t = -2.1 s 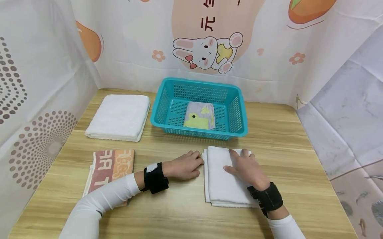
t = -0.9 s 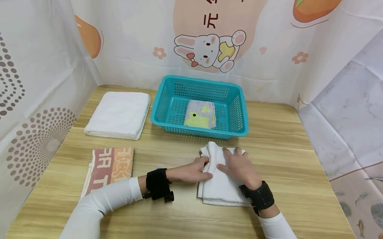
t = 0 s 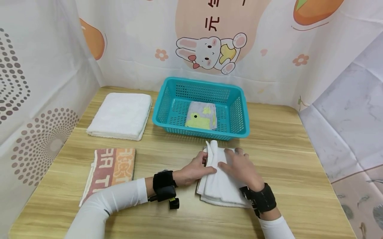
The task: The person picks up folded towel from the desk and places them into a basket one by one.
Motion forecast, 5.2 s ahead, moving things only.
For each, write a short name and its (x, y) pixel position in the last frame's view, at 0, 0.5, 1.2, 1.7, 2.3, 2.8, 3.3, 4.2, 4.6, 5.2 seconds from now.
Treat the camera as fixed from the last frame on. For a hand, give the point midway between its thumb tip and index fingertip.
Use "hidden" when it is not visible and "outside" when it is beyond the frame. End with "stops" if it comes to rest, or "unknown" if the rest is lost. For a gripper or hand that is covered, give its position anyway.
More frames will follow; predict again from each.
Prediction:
folded white towel: (223, 176) (220, 173) (216, 173) (209, 177) (207, 180) (210, 168) (209, 149) (209, 109) (208, 106) (206, 109)
left hand: (217, 165) (214, 162) (203, 155) (204, 162) (198, 166) (199, 156) (197, 139) (199, 98) (200, 94) (201, 100)
right hand: (227, 158) (235, 157) (242, 165) (227, 167) (223, 172) (228, 164) (228, 145) (227, 106) (224, 103) (218, 109)

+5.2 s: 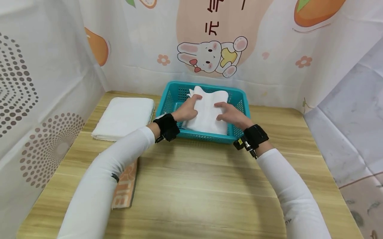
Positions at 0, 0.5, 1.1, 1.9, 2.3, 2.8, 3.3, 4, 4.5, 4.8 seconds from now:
left hand: (202, 103) (201, 108) (200, 112) (203, 114) (206, 119) (207, 124) (208, 136) (202, 148) unknown
right hand: (219, 112) (218, 117) (218, 118) (216, 118) (215, 121) (212, 128) (212, 140) (209, 152) (207, 154) (207, 155)

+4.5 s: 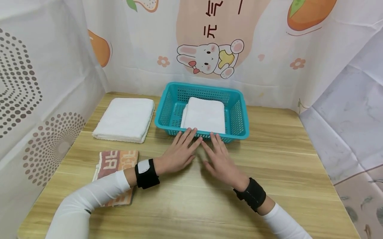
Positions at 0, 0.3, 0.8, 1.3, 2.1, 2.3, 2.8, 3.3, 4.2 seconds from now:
pink and orange lettered towel: (115, 169) (115, 169) (115, 169) (115, 169) (115, 169) (121, 184) (119, 183) (121, 182) (132, 181)

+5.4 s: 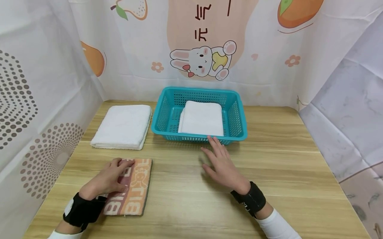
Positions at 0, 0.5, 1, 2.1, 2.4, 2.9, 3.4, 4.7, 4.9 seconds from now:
pink and orange lettered towel: (128, 187) (128, 187) (129, 187) (132, 187) (134, 188) (136, 187) (137, 187) (142, 188) (143, 188)
left hand: (132, 176) (133, 177) (133, 177) (137, 177) (138, 177) (140, 177) (142, 177) (148, 177) (149, 177)

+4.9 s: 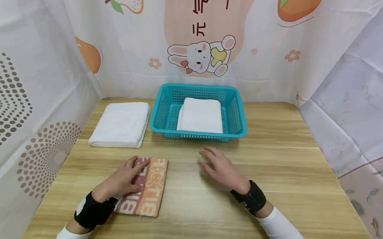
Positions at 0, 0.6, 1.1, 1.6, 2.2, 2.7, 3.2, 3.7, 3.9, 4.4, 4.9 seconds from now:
pink and orange lettered towel: (142, 186) (145, 186) (148, 186) (152, 186) (156, 186) (158, 187) (158, 186) (164, 186) (166, 185) (168, 185) (172, 185)
left hand: (148, 175) (152, 175) (154, 175) (159, 175) (162, 174) (162, 173) (160, 174) (166, 173) (167, 173) (170, 172) (173, 172)
right hand: (204, 159) (205, 162) (205, 163) (205, 164) (204, 166) (203, 168) stops

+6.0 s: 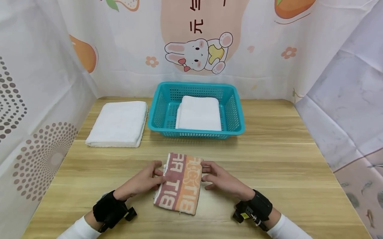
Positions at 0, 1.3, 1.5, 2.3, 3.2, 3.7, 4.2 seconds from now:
pink and orange lettered towel: (180, 183) (188, 181) (187, 180) (190, 185) stops
left hand: (166, 171) (178, 177) (180, 178) (188, 174) (178, 174) (189, 179) (189, 181)
right hand: (205, 170) (204, 170) (203, 169) (198, 174) (201, 171) (207, 168) (202, 174)

